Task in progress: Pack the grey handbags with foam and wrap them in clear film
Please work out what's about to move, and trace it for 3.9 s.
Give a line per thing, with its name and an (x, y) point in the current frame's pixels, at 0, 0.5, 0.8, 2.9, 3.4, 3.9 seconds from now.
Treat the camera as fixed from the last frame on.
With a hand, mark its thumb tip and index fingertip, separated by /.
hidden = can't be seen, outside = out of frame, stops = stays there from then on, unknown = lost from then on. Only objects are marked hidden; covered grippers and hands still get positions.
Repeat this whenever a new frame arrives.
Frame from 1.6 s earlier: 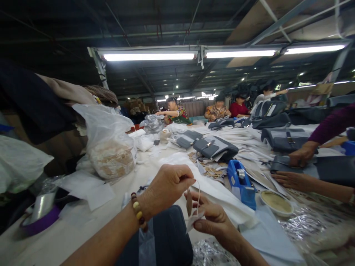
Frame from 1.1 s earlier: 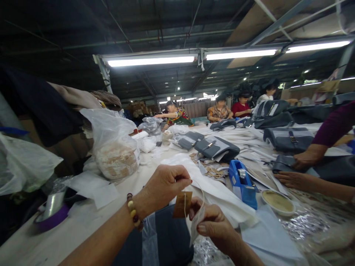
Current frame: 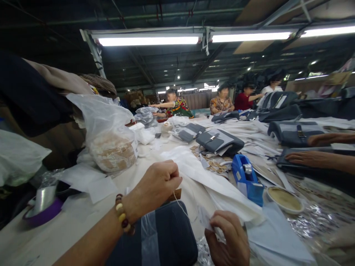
brown and white hang tag with string: (176, 195) (177, 206) (181, 206) hidden hidden hidden
left hand: (177, 178)/(176, 186) (188, 180)/(183, 188) (189, 187)/(186, 195) unknown
right hand: (211, 225)/(209, 226) (207, 211)/(200, 207) (189, 195)/(185, 192) unknown

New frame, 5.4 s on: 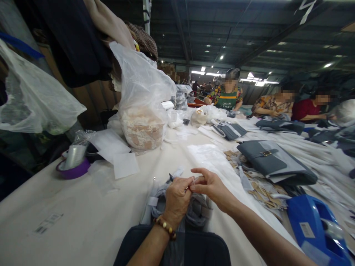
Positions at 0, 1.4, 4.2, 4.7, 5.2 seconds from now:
bunch of white foam strips: hidden hidden (94, 190) (68, 196) (68, 196)
white foam strip: hidden hidden (134, 165) (125, 159) (108, 224)
left hand: (191, 184)/(197, 180) (174, 201)/(172, 197) (125, 177)/(129, 161) (118, 165)/(122, 161) (127, 188)/(125, 188)

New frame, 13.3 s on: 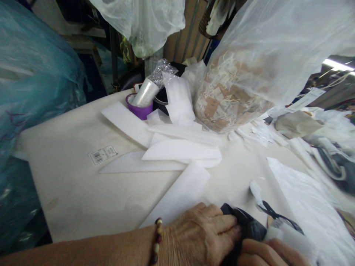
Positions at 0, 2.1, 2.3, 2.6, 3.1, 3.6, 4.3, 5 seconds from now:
grey handbag with wrapped straps: (250, 235) hidden hidden hidden (251, 264) outside stops
white foam strip: (179, 194) outside outside outside outside (181, 263) (187, 249) (190, 252)
left hand: (235, 256)/(232, 247) (226, 244)/(219, 227) (227, 247)/(231, 234) (227, 256)/(231, 239) (217, 247)/(219, 257) outside/(177, 240) outside outside

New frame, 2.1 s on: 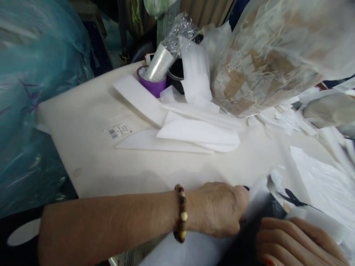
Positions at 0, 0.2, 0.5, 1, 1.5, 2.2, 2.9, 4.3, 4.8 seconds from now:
grey handbag with wrapped straps: hidden hidden hidden (272, 255) (236, 256) (235, 255) (242, 264) outside outside
white foam strip: (205, 244) (209, 246) (207, 253) (196, 245) (200, 235) (205, 224) (207, 227) (212, 218) (208, 218)
left hand: (245, 224)/(236, 209) (245, 227)/(249, 216) (244, 235)/(249, 220) (233, 226)/(234, 234) (174, 238)/(195, 215) (179, 244)/(182, 262) outside outside unknown

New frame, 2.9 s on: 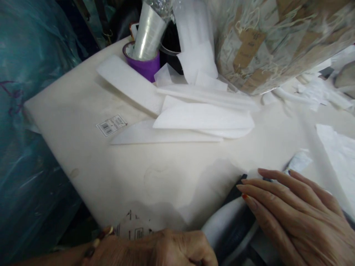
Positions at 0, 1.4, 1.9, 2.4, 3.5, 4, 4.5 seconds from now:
grey handbag with wrapped straps: (255, 248) (268, 260) (259, 257) (247, 247) (256, 206) stops
white foam strip: (219, 224) (224, 215) (220, 215) (232, 212) hidden hidden hidden
white foam strip: (202, 117) (202, 117) (202, 117) (202, 117) (202, 117) (202, 117) (198, 111)
right hand: (255, 208)/(236, 191) (251, 193)/(238, 189) (252, 191)/(238, 190) (244, 188)/(236, 192) outside (261, 106)/(238, 101) (252, 85)/(237, 91)

